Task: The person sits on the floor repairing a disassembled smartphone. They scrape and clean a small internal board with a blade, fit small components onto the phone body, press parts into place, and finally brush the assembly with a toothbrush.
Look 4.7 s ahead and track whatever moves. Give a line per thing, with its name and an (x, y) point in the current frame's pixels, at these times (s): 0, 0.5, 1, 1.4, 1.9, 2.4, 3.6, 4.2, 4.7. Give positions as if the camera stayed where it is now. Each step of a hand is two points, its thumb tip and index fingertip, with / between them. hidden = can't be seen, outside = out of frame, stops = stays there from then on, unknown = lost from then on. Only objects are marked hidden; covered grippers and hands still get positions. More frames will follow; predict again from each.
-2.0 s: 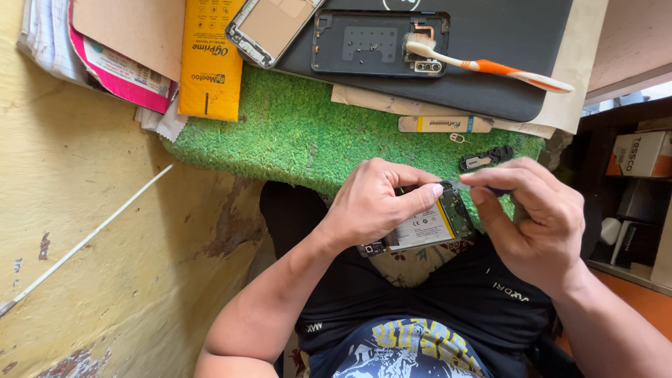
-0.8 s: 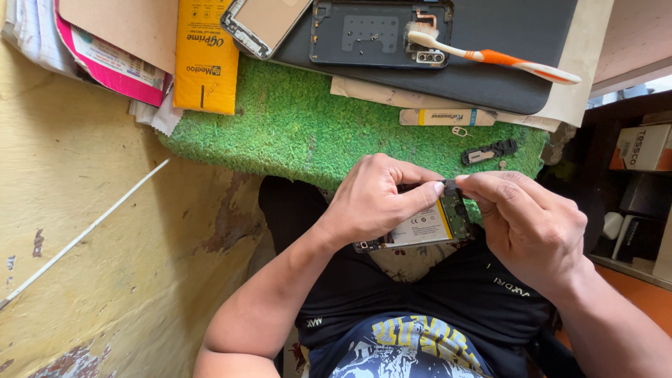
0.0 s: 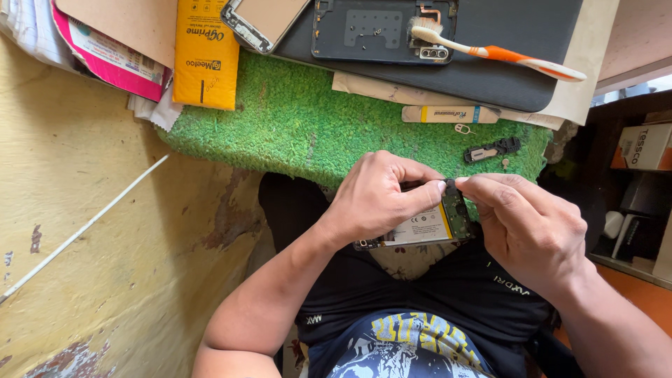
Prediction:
opened smartphone body with white battery: (416, 219) (413, 222) (413, 223) (411, 226) (412, 219) (416, 212) (385, 141) (369, 138) (368, 131)
black phone speaker module: (492, 150) (492, 150) (492, 150) (492, 150) (492, 150) (492, 150) (492, 150) (492, 153) (460, 171)
left hand: (441, 189)/(443, 183) (438, 191)/(438, 188) (437, 188)/(441, 184) (437, 193)/(434, 193) (436, 183)/(440, 173) (444, 184)/(447, 171) (399, 185)/(428, 123) (391, 189)/(415, 136) (440, 196)/(435, 168)
right hand: (479, 186)/(468, 178) (478, 191)/(466, 181) (473, 185)/(468, 180) (472, 191)/(463, 185) (509, 127)/(504, 113) (467, 185)/(463, 162) (550, 125)/(555, 123) (503, 160)/(510, 139) (480, 181)/(480, 150)

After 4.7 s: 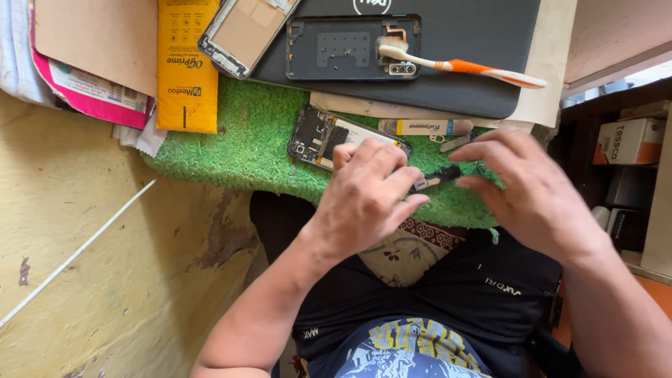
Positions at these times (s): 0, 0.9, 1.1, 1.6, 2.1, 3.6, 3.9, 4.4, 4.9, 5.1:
right hand: (461, 185)/(458, 156) (478, 181)/(482, 166) (480, 176)/(483, 163) (473, 174)/(464, 167) (470, 179)/(452, 162) (464, 194)/(463, 177) (465, 202)/(459, 185) (463, 194)/(463, 174) (458, 193)/(456, 177) (455, 195)/(458, 185)

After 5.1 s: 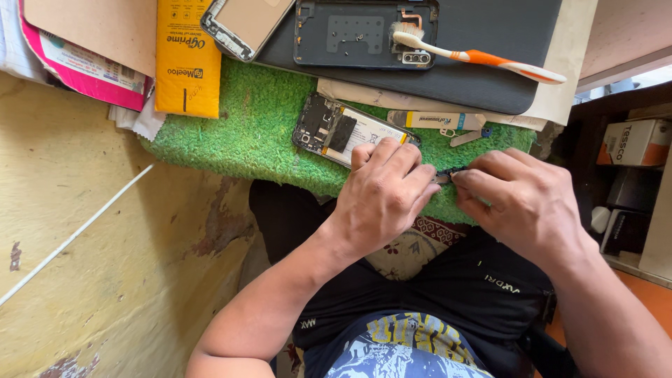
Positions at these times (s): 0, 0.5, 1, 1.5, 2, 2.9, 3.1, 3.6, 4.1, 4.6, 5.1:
black phone speaker module: (446, 176) (446, 176) (448, 177) (447, 177) (448, 175) (449, 174) (452, 172) (459, 172) (461, 175) (449, 179) (457, 185)
right hand: (460, 191)/(463, 181) (462, 184)/(467, 173) (466, 179)/(472, 179) (465, 190)/(465, 175) (464, 189)/(464, 175) (480, 163)/(482, 157) (486, 168)/(481, 143) (471, 179)/(463, 159) (468, 181)/(461, 164) (483, 184)/(474, 162) (486, 192)/(481, 163)

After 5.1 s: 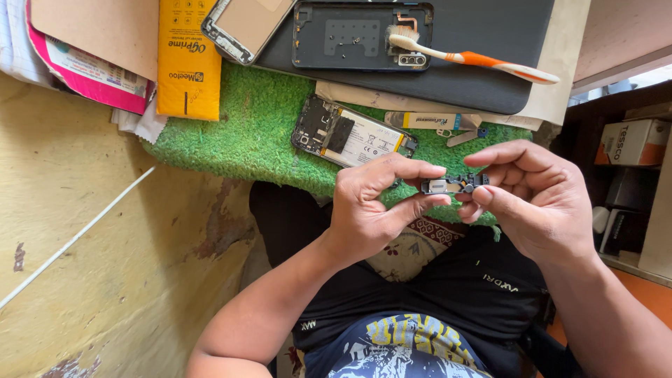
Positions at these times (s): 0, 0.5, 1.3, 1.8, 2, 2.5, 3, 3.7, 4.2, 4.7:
black phone speaker module: (455, 185) (457, 189) (465, 202) (452, 180) (452, 184) (453, 189) (456, 192) (449, 162) (449, 147) (448, 161)
left hand: (441, 200)/(437, 170) (441, 204)/(441, 181) (452, 218)/(451, 195) (438, 198)/(435, 173) (440, 198)/(439, 173) (439, 195)/(441, 183) (441, 198)/(446, 184) (421, 176)/(423, 156) (382, 151)/(378, 136) (308, 106)/(302, 92)
right hand: (485, 192)/(479, 163) (481, 193)/(471, 189) (484, 200)/(486, 212) (491, 184)/(474, 173) (475, 183)/(472, 177) (467, 188)/(472, 180) (473, 185)/(472, 178) (468, 163)/(466, 156) (465, 146)/(472, 140) (466, 165)/(466, 141)

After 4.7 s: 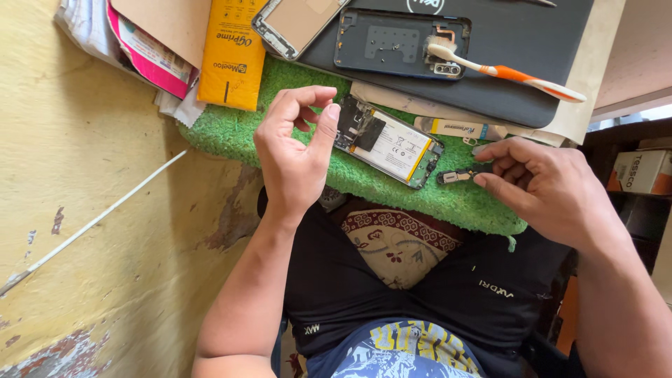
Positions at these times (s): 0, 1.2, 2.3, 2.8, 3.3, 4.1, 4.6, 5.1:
black phone speaker module: (464, 174) (458, 169) (457, 173) (464, 173) (448, 182) (445, 169) (438, 172) (435, 170)
left hand: (337, 108)/(332, 95) (360, 130)/(353, 125) (382, 147)/(364, 128) (405, 157)/(394, 137) (440, 192)/(450, 161) (409, 189)/(420, 161) (411, 193)/(421, 169) (414, 194)/(422, 172)
right hand: (482, 179)/(483, 156) (478, 164)/(489, 141) (489, 180)/(468, 159) (484, 171)/(477, 163) (471, 184)/(463, 171) (468, 156)/(450, 157) (449, 165)/(444, 155) (445, 156)/(444, 140)

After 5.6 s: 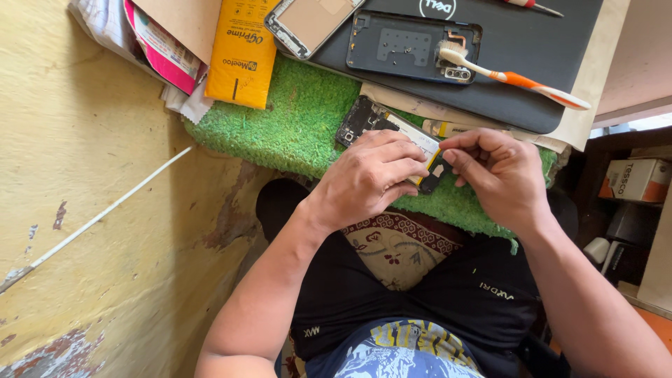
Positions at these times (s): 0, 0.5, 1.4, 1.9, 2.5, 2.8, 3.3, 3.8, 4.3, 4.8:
opened smartphone body with white battery: (394, 145) (395, 145) (395, 144) (396, 144) (392, 143) (392, 143) (398, 158) (425, 177) (428, 181) (428, 182)
black phone speaker module: (436, 172) (438, 169) (438, 170) (438, 168) (440, 163) (440, 162) (441, 186) (448, 209) (446, 213) (445, 216)
left hand: (416, 195)/(426, 172) (412, 192)/(428, 184) (413, 192)/(425, 183) (413, 186)/(428, 180) (424, 195)/(434, 168) (426, 193)/(433, 169) (427, 204)/(431, 179) (427, 209)/(445, 194) stops
right hand: (449, 153)/(445, 146) (441, 158)/(450, 140) (458, 191)/(440, 169) (458, 191)/(440, 165) (469, 174)/(460, 147) (464, 176)/(458, 144) (447, 182)/(446, 161) (473, 198)/(470, 184) (459, 213)/(468, 194) (462, 213)/(465, 209)

